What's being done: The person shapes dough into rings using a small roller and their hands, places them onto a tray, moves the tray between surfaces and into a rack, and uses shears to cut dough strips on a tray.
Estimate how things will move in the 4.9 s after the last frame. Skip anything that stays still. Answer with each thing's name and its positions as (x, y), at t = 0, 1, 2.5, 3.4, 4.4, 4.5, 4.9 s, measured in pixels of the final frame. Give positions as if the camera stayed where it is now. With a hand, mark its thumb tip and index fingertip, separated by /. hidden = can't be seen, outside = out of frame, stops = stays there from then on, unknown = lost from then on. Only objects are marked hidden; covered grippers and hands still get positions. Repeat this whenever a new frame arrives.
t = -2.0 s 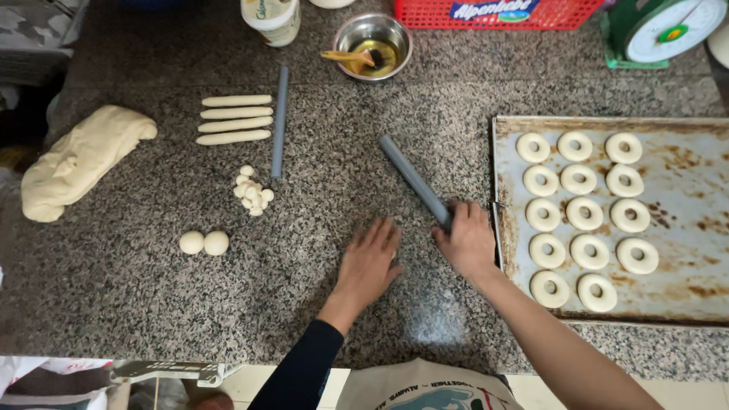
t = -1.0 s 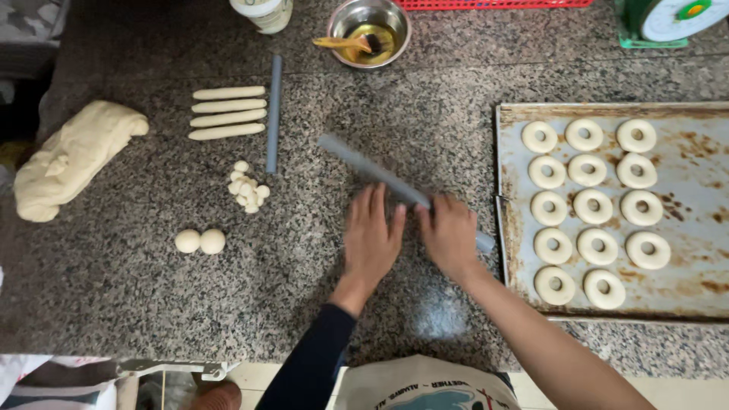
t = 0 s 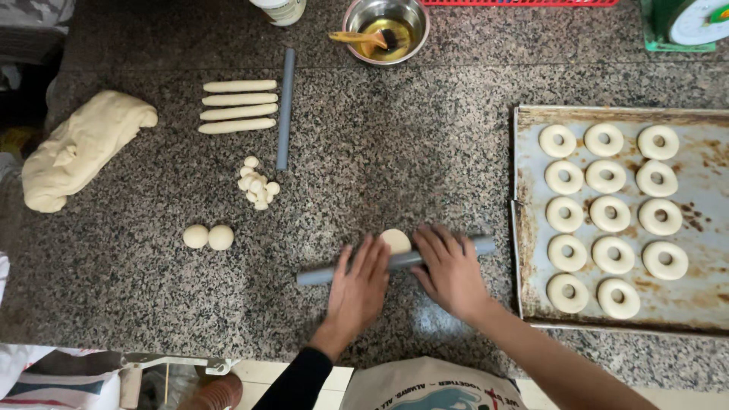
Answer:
thick gray pipe roller: (396, 261) (405, 243) (428, 204) (405, 251) (418, 223) (408, 248) (400, 230)
dough piece shaped into a ring: (394, 245) (405, 245) stops
left hand: (385, 276)/(384, 245) (384, 250)/(378, 225) (396, 235)/(397, 234) (393, 254)/(392, 223) (378, 237)/(369, 216) (388, 258)/(382, 229) (387, 199)/(373, 164)
right hand: (417, 269)/(419, 233) (428, 252)/(425, 231) (443, 223)/(450, 202) (425, 245)/(432, 215) (439, 237)/(443, 219) (434, 254)/(435, 235) (423, 195)/(435, 164)

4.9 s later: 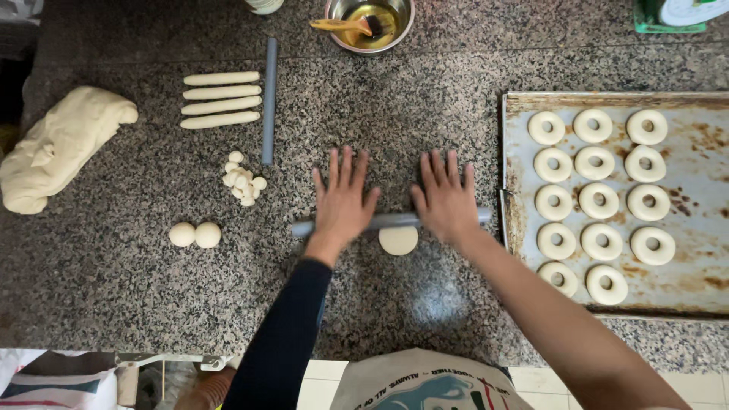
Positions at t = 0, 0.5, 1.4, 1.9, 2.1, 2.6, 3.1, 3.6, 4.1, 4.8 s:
thick gray pipe roller: (391, 221) (393, 243) (396, 260) (322, 249) (347, 262) (399, 251) (390, 247) (412, 226) (419, 199) (522, 171)
left hand: (376, 190)/(362, 154) (382, 237)/(373, 204) (382, 268)/(376, 238) (170, 186)/(221, 222) (268, 250)/(295, 274) (368, 231)/(362, 278) (399, 222)/(388, 262) (412, 220)/(409, 252) (427, 191)/(428, 228) (376, 229)/(372, 215)
right hand: (414, 185)/(425, 152) (418, 225)/(422, 201) (415, 267)/(423, 228) (331, 277)/(344, 242) (297, 264)/(319, 250) (329, 251)/(359, 256) (342, 245)/(359, 249) (356, 238)/(373, 249) (364, 226)/(380, 236) (470, 166)/(457, 194)

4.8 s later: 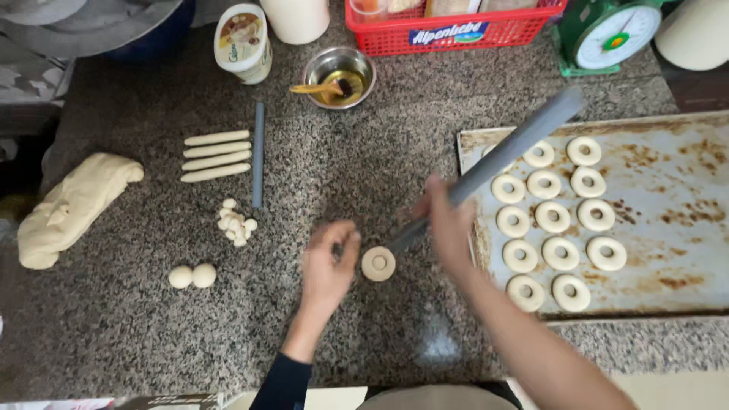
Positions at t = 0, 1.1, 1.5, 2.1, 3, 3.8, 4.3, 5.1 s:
thick gray pipe roller: (473, 180) (403, 225) (408, 217) stops
dough piece shaped into a ring: (378, 263) (378, 263) (386, 261) (391, 262) (599, 295) (610, 292) (618, 288) (618, 288)
small round dough cutout: (379, 262) (241, 220) (254, 216) (254, 216) (254, 216) hidden hidden hidden
left hand: (356, 235)/(353, 225) (249, 227)/(247, 219) (380, 254)/(377, 249) (385, 267)/(386, 257) (604, 293)/(590, 274) (626, 343)/(619, 310) (299, 281)/(287, 264) (203, 279)/(191, 264)
right hand: (433, 181)/(426, 206) (392, 252)/(396, 232) (388, 262)/(394, 247) (398, 274)/(399, 262) (615, 294)/(605, 281) (646, 311)/(637, 294) (393, 242)/(382, 223) (293, 244)/(289, 234)

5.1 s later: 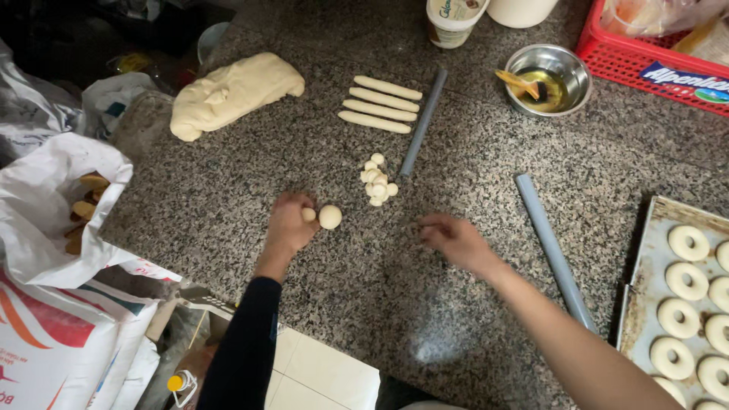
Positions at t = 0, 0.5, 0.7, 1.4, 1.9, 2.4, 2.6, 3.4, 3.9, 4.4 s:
thick gray pipe roller: (557, 257) (557, 257) (556, 266) (580, 253) (592, 242) (525, 276) (511, 296) (533, 282) (552, 260) (513, 310)
dough piece shaped into a ring: (306, 214) (400, 251) (449, 266) hidden hidden (510, 288) (504, 282) (504, 291) (509, 305) (508, 295)
left hand: (315, 224)/(310, 204) (383, 218)/(409, 235) (450, 228)/(455, 253) (543, 269)/(536, 239) (548, 252)/(533, 221) (506, 275)/(501, 250) (486, 291)/(477, 264) (484, 291)/(483, 262) (512, 298)/(503, 290) (487, 306)/(481, 275)
right hand: (424, 235)/(419, 222) (516, 244)/(509, 236) (553, 265)/(565, 248) (563, 267)/(583, 256) (576, 261)/(595, 253) (540, 298)/(542, 275) (525, 309)/(529, 286) (547, 307)/(553, 286) (554, 286)/(568, 267) (526, 317)/(540, 287)

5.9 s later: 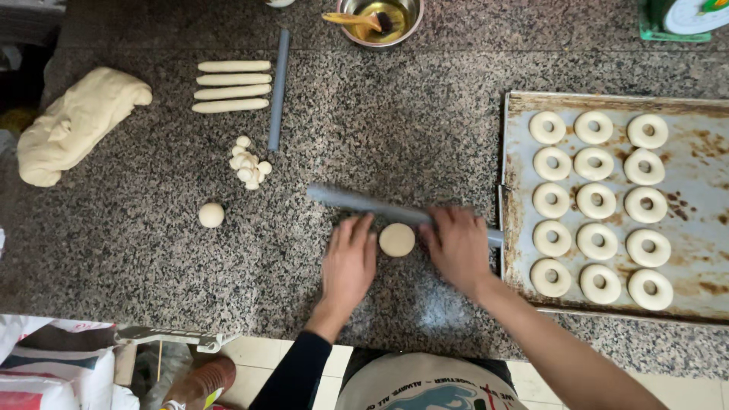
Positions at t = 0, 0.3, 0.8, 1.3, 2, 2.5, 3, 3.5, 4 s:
thick gray pipe roller: (404, 214) (396, 249) (397, 257) (401, 253) (400, 254) (404, 267) (329, 239) (383, 255) (387, 247)
left hand: (371, 238)/(365, 219) (387, 247)/(374, 220) (390, 264)/(382, 234) (395, 256)/(388, 222) (390, 256)/(378, 225) (375, 272)/(366, 246) (239, 202)/(250, 203) (397, 230)/(374, 274) (411, 214)/(390, 261)
right hand: (424, 225)/(427, 207) (422, 243)/(428, 217) (420, 250)/(420, 221) (428, 242)/(433, 215) (423, 240)/(428, 214) (426, 274)/(432, 249) (310, 257)/(328, 225) (339, 243)/(359, 255) (353, 233)/(368, 248)

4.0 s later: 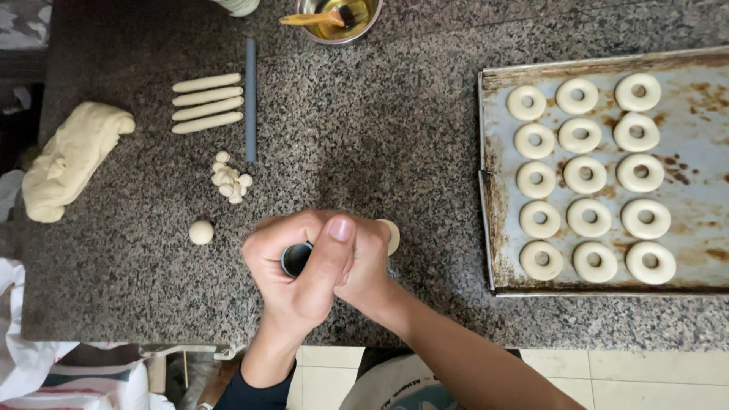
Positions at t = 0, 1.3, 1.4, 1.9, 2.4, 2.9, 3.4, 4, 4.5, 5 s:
thick gray pipe roller: (336, 251) (346, 231) (343, 224) (482, 112) (408, 183) stops
dough piece shaped into a ring: (384, 237) (384, 237) (384, 237) (384, 237) (384, 237) (384, 237) (390, 232) (390, 243) (529, 212) (667, 170)
small round dough cutout: hidden hidden hidden (386, 240) (310, 211) (240, 180) hidden hidden hidden hidden
left hand: (341, 219)/(329, 268) (361, 187)/(367, 214) (361, 171)/(365, 215) (379, 235)/(380, 229) (304, 214)/(304, 213) (246, 182)/(240, 175) (384, 224)/(381, 220) (388, 248)/(386, 236) (526, 210)/(521, 200) (658, 164)/(645, 155)
right hand: (310, 237)/(328, 250) (339, 222)/(347, 230) (340, 223)/(348, 225) (449, 131)/(450, 156) (412, 206)/(408, 169) (401, 210)/(403, 199) (397, 234)/(402, 222) (401, 252)/(395, 240) (539, 212)/(531, 196) (676, 168)/(668, 158)

